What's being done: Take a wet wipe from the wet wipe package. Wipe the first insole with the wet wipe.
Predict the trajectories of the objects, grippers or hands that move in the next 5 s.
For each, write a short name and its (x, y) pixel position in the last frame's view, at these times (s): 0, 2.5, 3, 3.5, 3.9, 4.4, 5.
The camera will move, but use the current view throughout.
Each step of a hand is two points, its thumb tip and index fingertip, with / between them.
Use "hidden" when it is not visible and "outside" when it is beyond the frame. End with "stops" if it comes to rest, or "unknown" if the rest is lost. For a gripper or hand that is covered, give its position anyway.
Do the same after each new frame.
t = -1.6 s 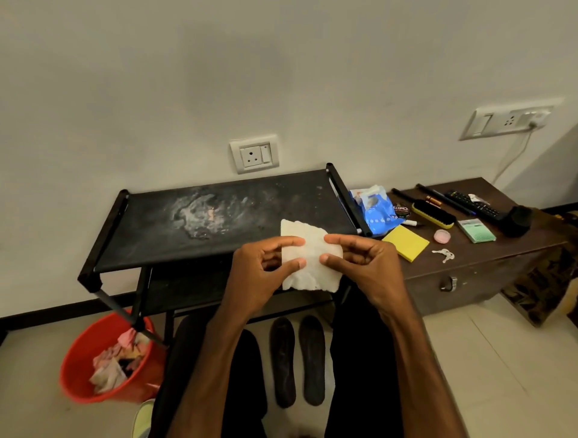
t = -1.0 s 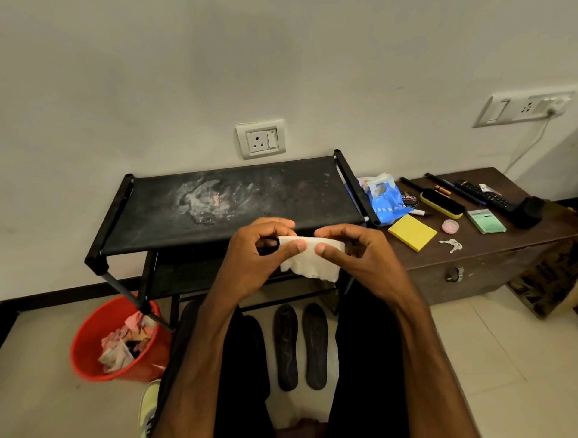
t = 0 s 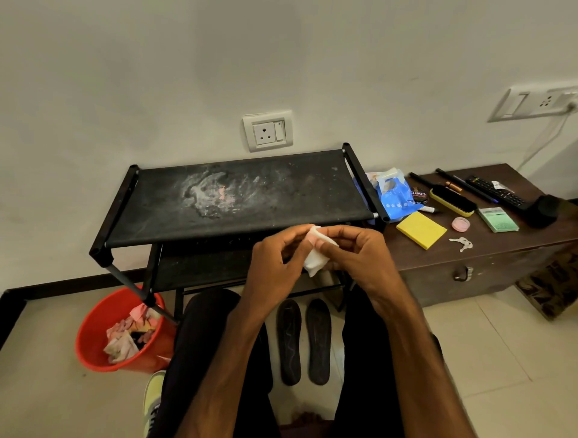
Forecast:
white wet wipe: (316, 250) hidden (313, 297) (300, 269) (314, 190) (309, 149) (294, 137)
dark insole with chalk squiggles: (319, 341) hidden hidden (270, 314) (268, 173) (289, 154) (288, 168)

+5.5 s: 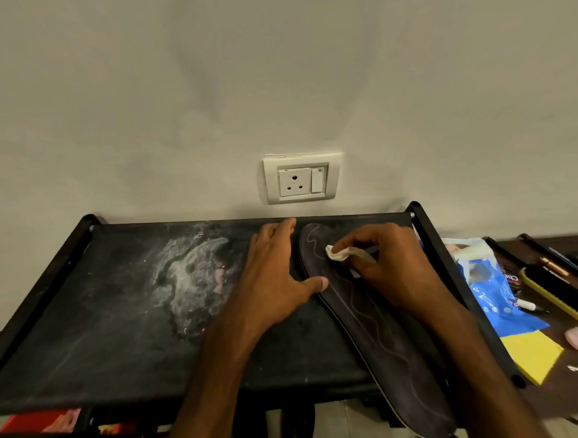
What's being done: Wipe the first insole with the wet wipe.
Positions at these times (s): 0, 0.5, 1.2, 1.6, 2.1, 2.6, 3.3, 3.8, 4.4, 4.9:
white wet wipe: (345, 255) (338, 274) (297, 278) (275, 272) (265, 297) (276, 275) (265, 291) (288, 266) (277, 274) (276, 294)
dark insole with chalk squiggles: (370, 325) (376, 333) (343, 304) (341, 303) (339, 294) (347, 291) (340, 291) (341, 290) stops
left hand: (333, 282)/(296, 213) (326, 308)/(299, 218) (295, 336)/(248, 277) (287, 327)/(265, 269) (286, 325)/(266, 262) (289, 323)/(272, 266) (283, 325)/(269, 263) (287, 321)/(265, 262) stops
right hand: (343, 253)/(331, 246) (342, 274)/(327, 270) (296, 278)/(276, 277) (273, 276)/(261, 270) (278, 294)/(251, 292) (286, 273)/(263, 269) (275, 291)/(255, 288) (295, 268)/(274, 260) (286, 271)/(263, 269) (287, 294)/(257, 294)

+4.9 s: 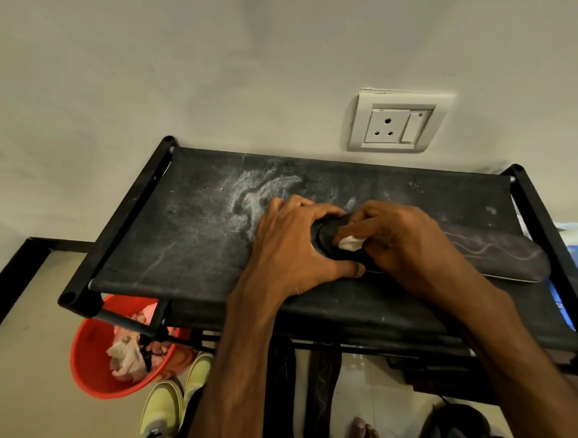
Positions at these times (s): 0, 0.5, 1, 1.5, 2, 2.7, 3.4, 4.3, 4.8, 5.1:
white wet wipe: (351, 243) (363, 227) (354, 242) (355, 247) (372, 235) (352, 231) (348, 208) (387, 253) (356, 213) (363, 219)
right hand: (362, 245)/(333, 239) (374, 232)/(352, 227) (364, 248)/(342, 242) (362, 252)/(340, 245) (378, 240)/(356, 231) (357, 233)/(339, 225) (354, 211)/(338, 205) (391, 250)/(363, 253) (366, 208)/(343, 206) (364, 240)/(346, 224)

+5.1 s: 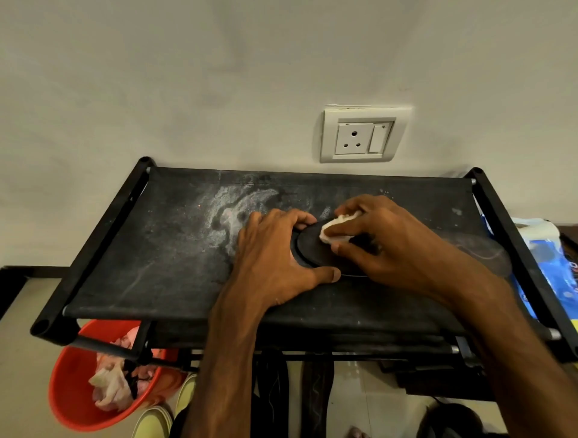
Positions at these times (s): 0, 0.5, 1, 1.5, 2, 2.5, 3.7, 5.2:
white wet wipe: (336, 228) (331, 248) (331, 223) (342, 252) (333, 258) (350, 262) (367, 254) (368, 216)
left hand: (344, 275)/(318, 223) (344, 275)/(318, 212) (344, 271)/(324, 217) (343, 273)/(323, 214) (342, 276)/(321, 218) (344, 273)/(328, 211) stops
right hand: (338, 248)/(320, 234) (341, 249)/(316, 238) (325, 223)/(320, 214) (328, 258)/(319, 252) (322, 260)/(306, 254) (348, 257)/(328, 257) (359, 251)/(345, 247) (357, 213)/(353, 204)

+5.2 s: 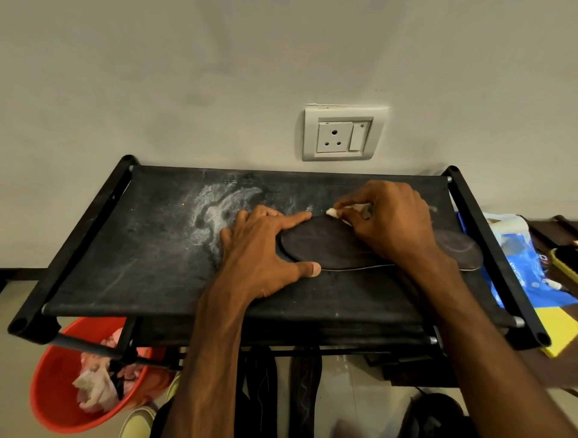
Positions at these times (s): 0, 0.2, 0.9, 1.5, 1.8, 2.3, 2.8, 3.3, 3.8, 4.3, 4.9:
white wet wipe: (348, 212) (348, 239) (350, 213) (342, 220) (350, 211) (345, 222) (358, 255) (414, 225) (401, 253) (377, 265) (395, 253)
dark insole with chalk squiggles: (381, 244) (379, 244) (381, 244) (380, 245) (381, 244) (380, 244) (379, 244) (371, 245) (369, 247) (359, 239) (362, 240)
left hand: (323, 264)/(310, 206) (322, 264)/(310, 206) (322, 264)/(310, 207) (322, 263)/(310, 208) (324, 265)/(312, 208) (323, 263)/(309, 206) (321, 265)/(309, 208) (320, 283)/(295, 232) (377, 291)/(339, 213) (378, 287)/(333, 216) (378, 281)/(335, 214)
right hand: (337, 209)/(334, 201) (345, 236)/(335, 230) (341, 209)/(338, 201) (337, 217)/(331, 211) (342, 207)/(337, 202) (340, 218)/(335, 210) (343, 258)/(336, 253) (406, 218)/(408, 217) (389, 239)/(398, 248) (361, 256)/(364, 250) (377, 246)/(378, 247)

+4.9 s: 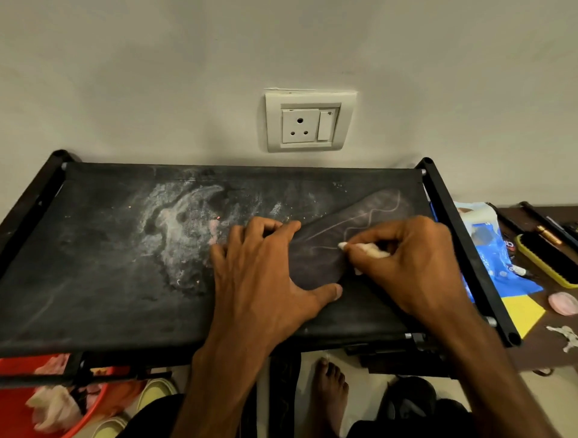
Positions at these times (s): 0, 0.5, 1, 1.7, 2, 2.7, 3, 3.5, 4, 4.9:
white wet wipe: (366, 252) (364, 253) (366, 246) (338, 244) (360, 261) (328, 233) (338, 243) (353, 249) (333, 223) (358, 236)
left hand: (347, 283)/(302, 211) (348, 283)/(300, 211) (347, 282)/(298, 211) (344, 285)/(297, 219) (343, 283)/(295, 216) (345, 284)/(285, 198) (344, 286)/(282, 198) (344, 287)/(301, 221) stops
right hand: (347, 245)/(348, 245) (346, 245)/(346, 244) (348, 241)/(350, 239) (321, 248)/(311, 245) (345, 271)/(339, 271) (311, 240)/(302, 235) (320, 250)/(310, 245) (337, 254)/(326, 252) (313, 225)/(311, 220) (340, 241)/(335, 236)

